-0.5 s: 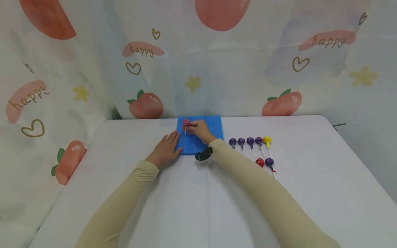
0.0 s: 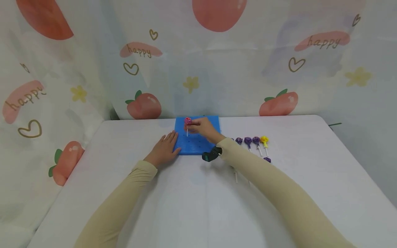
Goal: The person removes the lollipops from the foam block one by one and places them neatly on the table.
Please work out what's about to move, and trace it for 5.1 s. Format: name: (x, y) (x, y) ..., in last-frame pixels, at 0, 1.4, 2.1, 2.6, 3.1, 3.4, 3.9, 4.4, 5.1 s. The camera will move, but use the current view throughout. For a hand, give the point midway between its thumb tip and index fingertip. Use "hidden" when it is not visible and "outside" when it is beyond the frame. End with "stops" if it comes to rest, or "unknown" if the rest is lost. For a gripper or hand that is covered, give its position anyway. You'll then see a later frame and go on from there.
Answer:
pink lollipop: (188, 123) (255, 141) (279, 155) (278, 161) stops
right hand: (193, 126) (258, 145) (283, 159) (283, 166) (284, 168) stops

